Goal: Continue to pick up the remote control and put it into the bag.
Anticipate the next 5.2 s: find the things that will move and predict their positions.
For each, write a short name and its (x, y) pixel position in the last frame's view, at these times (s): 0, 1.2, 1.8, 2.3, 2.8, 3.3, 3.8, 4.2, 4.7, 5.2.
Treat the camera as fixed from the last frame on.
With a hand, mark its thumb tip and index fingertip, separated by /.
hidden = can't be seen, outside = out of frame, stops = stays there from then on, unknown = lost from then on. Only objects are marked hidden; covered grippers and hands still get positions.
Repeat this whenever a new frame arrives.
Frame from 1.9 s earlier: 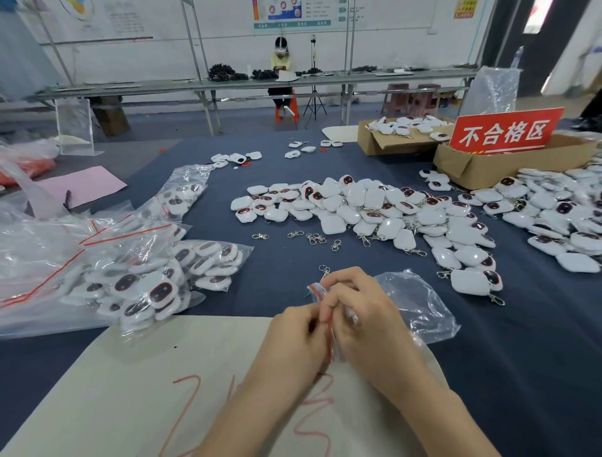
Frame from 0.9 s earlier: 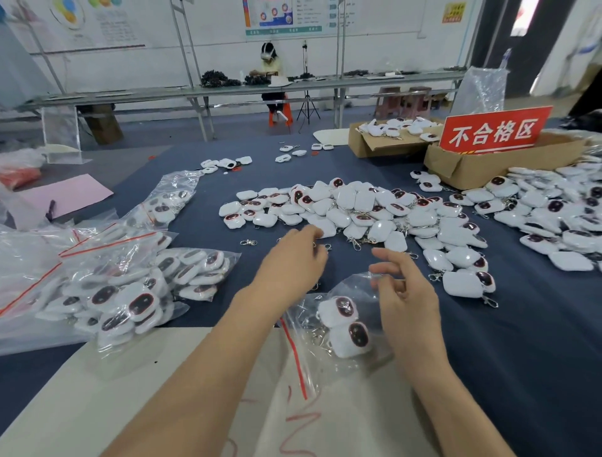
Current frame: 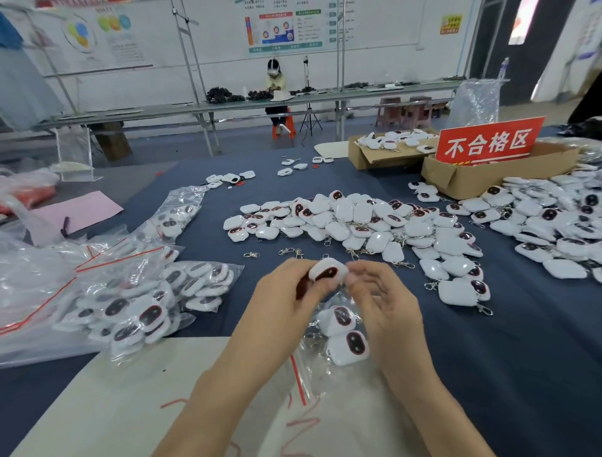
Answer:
white keychain remote: (327, 272) (312, 295) (313, 294) (310, 294) (309, 287) (310, 295) (315, 297) (306, 296) (307, 293) (302, 290)
left hand: (335, 277)/(335, 277) (319, 291)/(334, 281) (322, 299)/(330, 277) (321, 299)/(327, 283) (307, 290)/(313, 282) (308, 292)/(319, 287) (306, 291)/(322, 287) (290, 285)/(310, 293) (290, 285)/(311, 274) (287, 278)/(305, 267)
right hand: (344, 275)/(343, 266) (326, 287)/(322, 290) (331, 288)/(322, 288) (332, 289)/(322, 284) (331, 289)/(319, 276) (326, 292)/(319, 280) (318, 300)/(321, 280) (318, 305)/(317, 282) (325, 305)/(319, 295) (312, 308)/(314, 296)

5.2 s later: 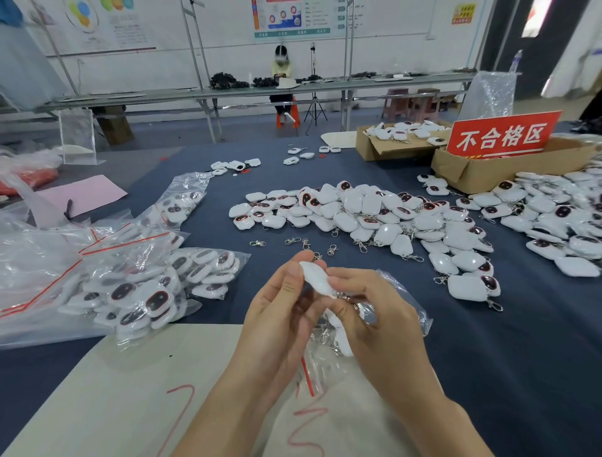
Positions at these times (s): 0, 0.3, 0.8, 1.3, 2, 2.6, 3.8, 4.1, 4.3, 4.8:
clear zip bag with red seal: (337, 341) (337, 341) (368, 311) (375, 311) (376, 308) (340, 336) stops
white keychain remote: (318, 279) (318, 269) (270, 278) (304, 324) hidden hidden hidden hidden hidden hidden
white keychain remote: (387, 235) (387, 235) (387, 235) (387, 235) (387, 235) (387, 235) (329, 283) (319, 289) (318, 289) (323, 285)
left hand: (299, 267)/(318, 256) (305, 265)/(308, 247) (269, 279)/(276, 265) (304, 316)/(317, 313) (307, 326)/(312, 343) (266, 276)/(296, 266) (325, 288)/(339, 289) (314, 287)/(324, 284) (313, 285)/(325, 282) (318, 284)/(328, 280)
right hand: (324, 298)/(326, 286) (319, 288)/(318, 290) (326, 332)/(308, 343) (328, 313)/(315, 322) (321, 314)/(309, 329) (397, 277)/(383, 258) (336, 278)/(326, 267) (330, 285)/(316, 271) (329, 288)/(313, 270) (335, 284)/(319, 273)

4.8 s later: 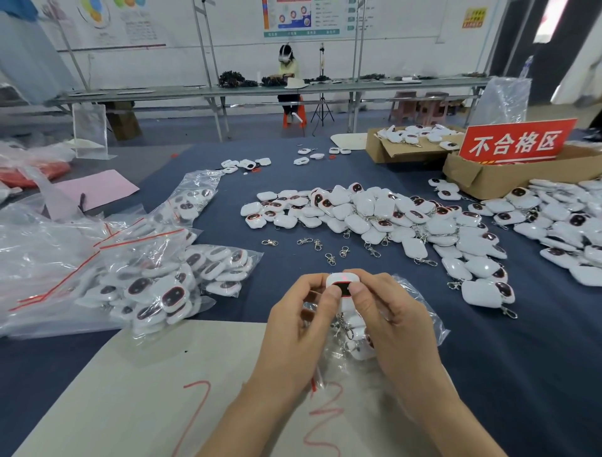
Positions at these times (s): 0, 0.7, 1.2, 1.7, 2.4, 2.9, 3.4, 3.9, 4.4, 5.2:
clear zip bag with red seal: (353, 339) (353, 339) (353, 339) (353, 339) (353, 339) (353, 339) (353, 339) (353, 339) (353, 339) (381, 316)
white keychain remote: (342, 286) (347, 286) (349, 289) (346, 281) (347, 287) (341, 291) (340, 285) (345, 293) (344, 290) (279, 281)
left hand: (336, 285)/(346, 282) (347, 297)/(350, 279) (343, 294)/(349, 284) (338, 287)/(342, 271) (333, 282)/(345, 281) (316, 283)/(333, 289) (320, 274)/(336, 277) (341, 293)/(344, 286) (342, 290)/(342, 267) (283, 281)/(290, 271)
right hand: (354, 286)/(339, 274) (362, 280)/(345, 268) (361, 291)/(353, 285) (363, 285)/(352, 274) (360, 290)/(352, 278) (346, 299)/(341, 279) (345, 295)/(343, 277) (347, 297)/(346, 285) (360, 280)/(339, 277) (334, 331)/(320, 346)

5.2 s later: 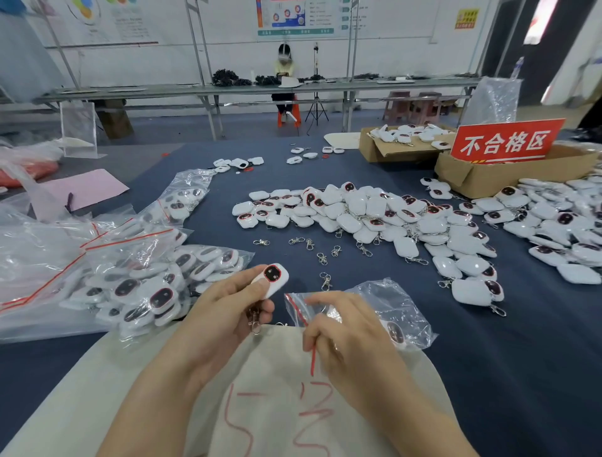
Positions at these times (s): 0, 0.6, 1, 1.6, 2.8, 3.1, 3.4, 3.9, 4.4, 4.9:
clear zip bag with red seal: (372, 316) (379, 312) (352, 327) (360, 322) (344, 340) stops
white keychain remote: (471, 292) (471, 292) (471, 292) (471, 292) (336, 288) (328, 293) (335, 286) (331, 293) (334, 294) (331, 287)
left hand: (273, 281)/(281, 271) (312, 325)/(327, 334) (266, 315)/(297, 320) (352, 338)/(352, 331) (335, 296)/(331, 279) (312, 297)/(329, 284) (327, 286)/(338, 277) (324, 290)/(338, 283) (326, 292)/(340, 280) (328, 299)/(329, 268)
right hand: (324, 331)/(310, 346) (327, 323)/(313, 337) (394, 284)/(374, 271) (413, 292)/(389, 272) (336, 294)/(340, 266) (347, 289)/(332, 276) (329, 295)/(333, 268) (338, 290)/(331, 288) (340, 289)/(338, 291) (337, 285)/(333, 279)

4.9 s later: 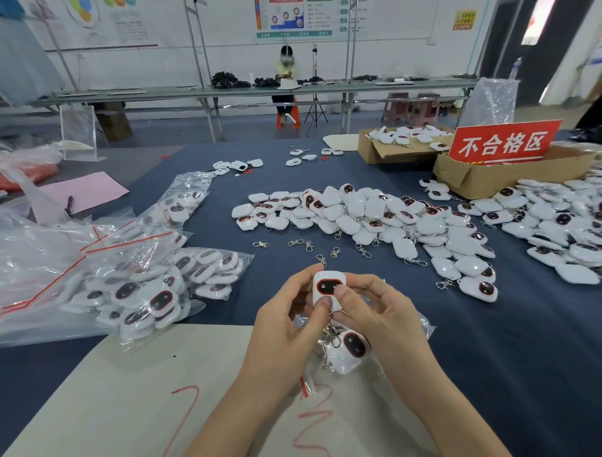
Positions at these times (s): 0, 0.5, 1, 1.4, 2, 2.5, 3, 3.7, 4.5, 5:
white keychain remote: (329, 289) (325, 278) (327, 297) (329, 286) (326, 290) (327, 295) (333, 286) (319, 310) (287, 274) (267, 341)
left hand: (327, 301)/(328, 270) (323, 284)/(331, 275) (317, 299)/(330, 288) (319, 292)/(329, 278) (308, 286)/(328, 278) (314, 290)/(331, 290) (310, 281)/(328, 278) (301, 274)/(330, 315) (276, 265)/(296, 263) (269, 326)/(285, 331)
right hand: (336, 288)/(332, 281) (339, 289)/(336, 269) (344, 299)/(346, 300) (337, 292)/(334, 284) (338, 294)/(330, 280) (339, 297)/(333, 282) (341, 286)/(343, 288) (337, 288)/(335, 314) (362, 269)/(364, 258) (418, 280)/(410, 258)

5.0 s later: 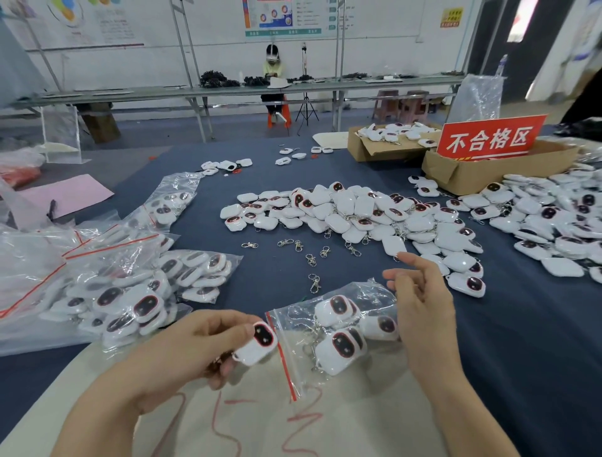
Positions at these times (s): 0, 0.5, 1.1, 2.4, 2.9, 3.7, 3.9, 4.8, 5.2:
clear zip bag with red seal: (339, 332) (339, 332) (351, 322) (341, 326) (341, 326) (352, 326) (350, 323) (332, 340) (332, 340)
white keychain remote: (255, 343) (280, 332) (290, 325) (314, 322) (314, 322) hidden hidden hidden hidden
white keychain remote: (467, 285) (467, 285) (467, 285) (467, 285) (446, 284) (419, 262) (402, 263) (317, 292) (309, 297)
left hand: (256, 329)/(273, 332) (272, 324)/(283, 324) (274, 320)/(273, 314) (231, 307)/(257, 292) (237, 300)/(259, 291) (336, 344)/(336, 331) (325, 342)/(335, 332) (314, 303)/(315, 287) (309, 293)/(310, 310)
right hand: (406, 277)/(397, 255) (410, 285)/(396, 261) (283, 342)/(302, 332) (413, 280)/(406, 257) (437, 292)/(449, 286) (407, 266)/(409, 242) (393, 272)/(394, 247) (320, 307)/(328, 267) (319, 300)/(311, 278)

